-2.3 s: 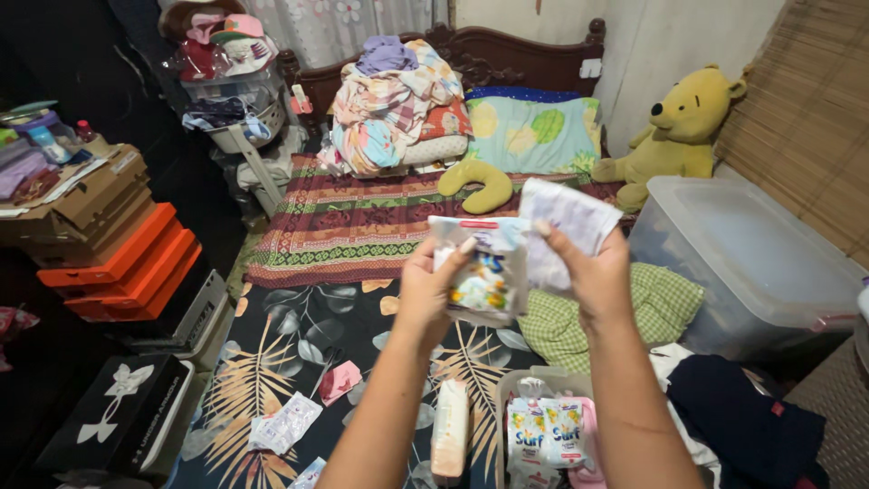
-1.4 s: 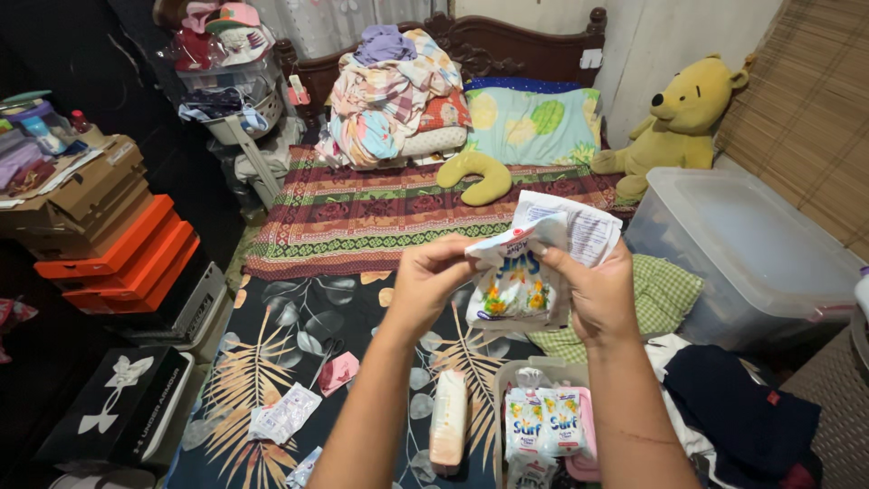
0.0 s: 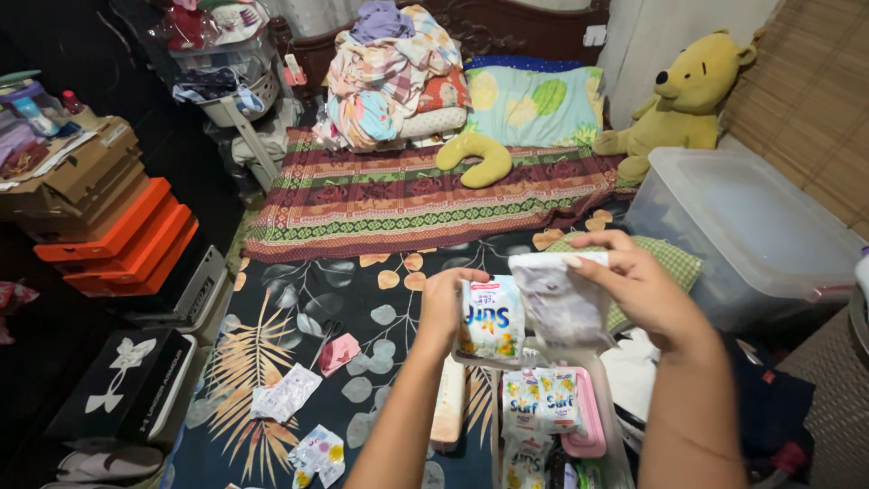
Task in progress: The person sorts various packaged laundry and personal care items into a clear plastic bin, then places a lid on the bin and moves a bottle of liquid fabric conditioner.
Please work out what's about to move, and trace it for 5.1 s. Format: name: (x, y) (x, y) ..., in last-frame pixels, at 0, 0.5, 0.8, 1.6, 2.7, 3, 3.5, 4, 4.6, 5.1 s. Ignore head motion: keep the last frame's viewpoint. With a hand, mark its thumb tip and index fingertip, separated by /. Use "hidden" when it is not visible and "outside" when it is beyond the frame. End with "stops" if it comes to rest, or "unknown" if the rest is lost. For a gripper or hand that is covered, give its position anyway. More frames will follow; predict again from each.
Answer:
bunch of Surf detergent sachets: (530, 307) (505, 282) (490, 292) (497, 243) (504, 268) (525, 268) (563, 311) (521, 383) (531, 411) (512, 407)
left hand: (460, 281)/(486, 281) (488, 260)/(473, 265) (478, 259)/(479, 259) (471, 230)/(475, 229) (466, 231)/(471, 232) (476, 236)/(486, 211) (545, 294)/(554, 268) (508, 357)/(503, 342) (523, 410)/(508, 376) (496, 415)/(493, 394)
right hand: (581, 267)/(575, 283) (551, 227)/(521, 232) (543, 251)/(525, 268) (529, 227)/(526, 202) (540, 245)/(547, 249) (582, 240)/(589, 241) (589, 280)/(602, 269) (533, 374)/(525, 373) (543, 399)/(556, 389) (508, 396)/(525, 366)

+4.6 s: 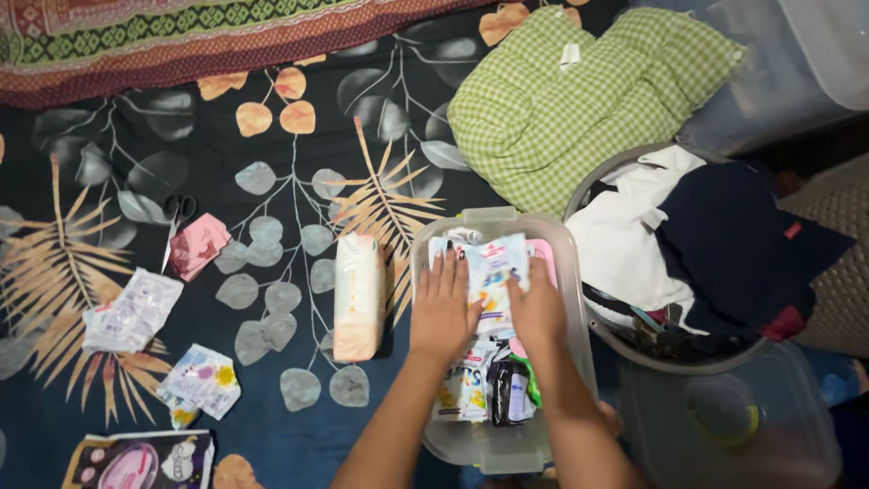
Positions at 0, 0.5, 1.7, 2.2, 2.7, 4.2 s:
bunch of Surf detergent sachets: (492, 278) (471, 280) hidden hidden (500, 265) (500, 265)
Surf sachets with yellow spot: (200, 383) (200, 383) (201, 383) (174, 361) (253, 309) hidden
white Surf detergent sachets: (133, 311) (133, 311) (133, 311) (148, 328) (164, 306) hidden
left hand: (481, 303)/(460, 260) (445, 317)/(440, 288) (210, 376)/(212, 372) (153, 370)/(140, 364) (150, 314)/(140, 301) unknown
right hand: (506, 281)/(524, 262) (460, 291)/(483, 250) (216, 369)/(232, 355) (209, 344)/(215, 337) (295, 293)/(297, 272) outside/(198, 269)

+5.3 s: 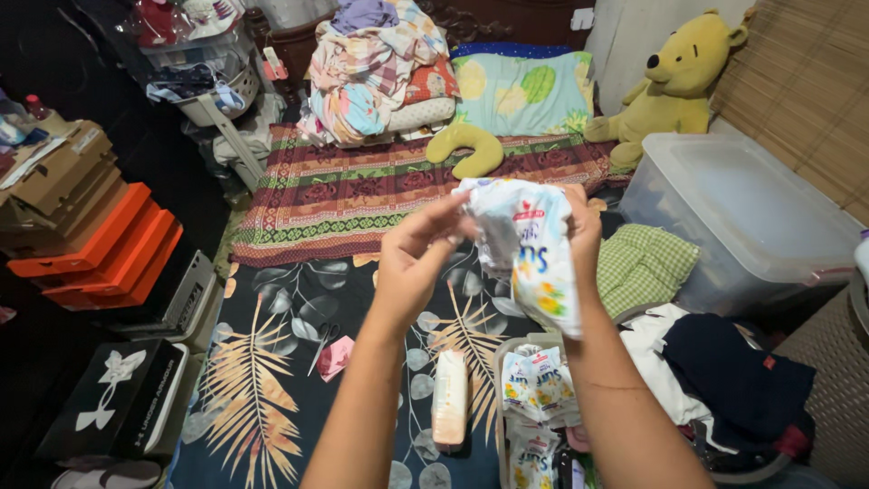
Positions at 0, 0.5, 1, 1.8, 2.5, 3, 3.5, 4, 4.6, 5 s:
Surf sachets with yellow spot: (530, 251) (488, 259) (524, 264) (482, 278) (493, 293) (496, 297) (589, 303) (572, 361) (524, 364) (537, 405)
white Surf detergent sachets: (496, 224) (469, 253) (452, 271) (463, 264) (484, 291) (486, 298) (467, 273) (547, 348) (515, 374) (535, 411)
left hand: (454, 240)/(462, 201) (457, 213)/(455, 211) (459, 272)/(453, 244) (448, 252)/(460, 249) (479, 271)/(489, 265) (480, 272)/(479, 267) (455, 265)/(453, 242) (559, 371)/(535, 331) (505, 402)/(486, 376) (522, 443)/(508, 413)
right hand: (526, 219)/(531, 196) (515, 258)/(513, 232) (555, 230)/(540, 227) (502, 287)/(499, 302) (503, 292)/(491, 263) (510, 285)/(508, 262) (620, 270)/(628, 272) (598, 352)/(599, 340) (559, 446)/(559, 426) (538, 461)/(541, 438)

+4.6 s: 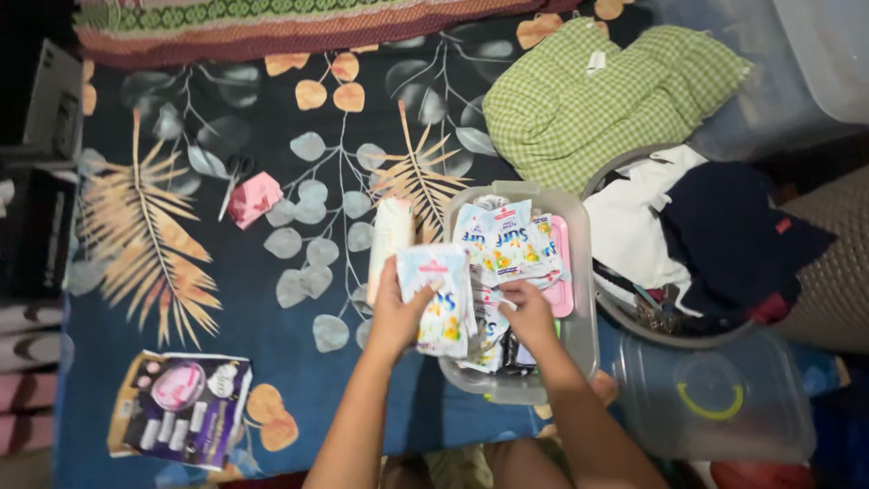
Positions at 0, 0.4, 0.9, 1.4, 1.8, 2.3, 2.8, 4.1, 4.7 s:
Surf sachets with yellow spot: (445, 302) (470, 321) (466, 324) (394, 309) stops
white Surf detergent sachets: (436, 299) (469, 319) (465, 324) (393, 309) stops
white and peach tissue pack: (391, 244) (391, 244) (391, 244) (375, 254) (381, 251) (474, 267) (583, 272) (568, 249) (565, 264)
left hand: (438, 286)/(416, 253) (459, 318)/(446, 286) (458, 332)/(454, 303) (386, 302)/(343, 278) (368, 309)/(360, 285) (426, 341)/(426, 292) (554, 280)/(564, 244) (538, 290)/(534, 246) (544, 285)/(530, 246)
right hand: (502, 306)/(505, 286) (476, 333)/(483, 304) (486, 324)/(492, 307) (420, 298)/(420, 279) (360, 272)/(390, 229) (468, 278)/(490, 248) (578, 293)/(629, 246) (551, 261)/(574, 226) (589, 247)/(610, 219)

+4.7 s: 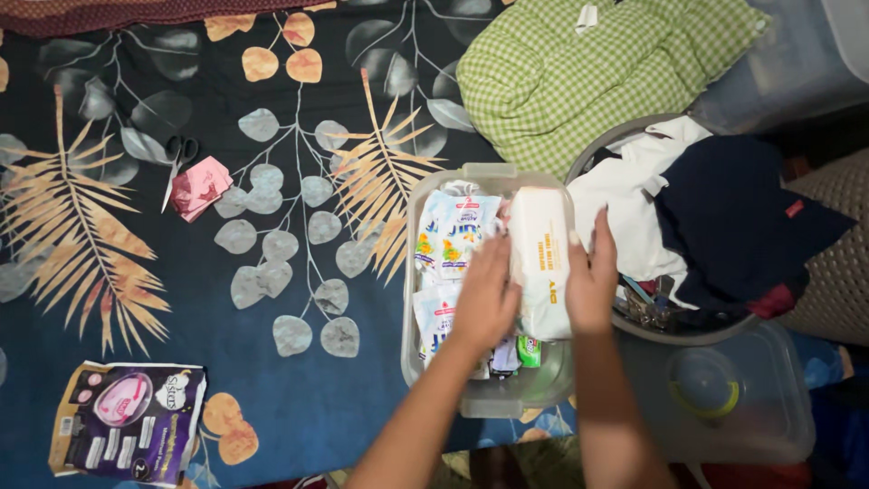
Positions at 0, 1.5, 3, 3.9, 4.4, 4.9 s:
purple Sisters pad pack: (128, 422) (126, 428) (452, 260) (465, 260) (471, 250) (476, 258)
left hand: (518, 286)/(503, 240) (144, 455)/outside (501, 284)/(475, 229) (453, 255)/(448, 212) (470, 252)/(457, 211) (473, 248)/(455, 205)
right hand: (570, 243)/(595, 212) (171, 392)/(195, 373) (475, 310)/(470, 293) (463, 251)/(476, 205) (474, 239)/(490, 201) (499, 222)/(513, 193)

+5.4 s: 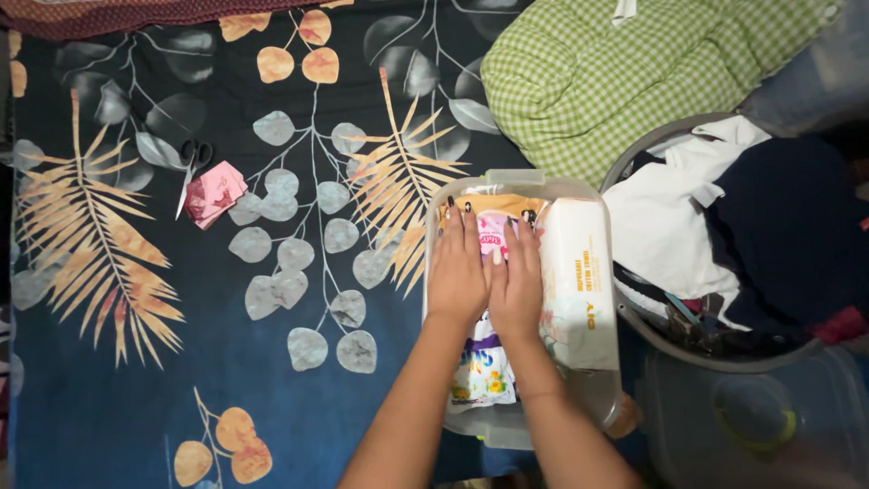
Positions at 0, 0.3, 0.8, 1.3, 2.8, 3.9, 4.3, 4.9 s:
clear lid with green handle: (754, 418) (754, 418) (754, 418) (754, 418) outside (532, 315) (527, 320) (526, 302)
left hand: (490, 253)/(465, 212) (477, 241)/(466, 207) (495, 278)/(548, 218) (469, 309)/(532, 272) (716, 394)/(697, 393) (512, 413)/(516, 386) (416, 354)/(402, 353) (458, 301)/(438, 275)
right hand: (497, 256)/(510, 225) (523, 247)/(529, 213) (571, 243)/(536, 217) (550, 339)/(542, 272) (833, 348)/(784, 320) (585, 303)/(626, 269) (612, 319)/(617, 279) (607, 307)/(614, 267)

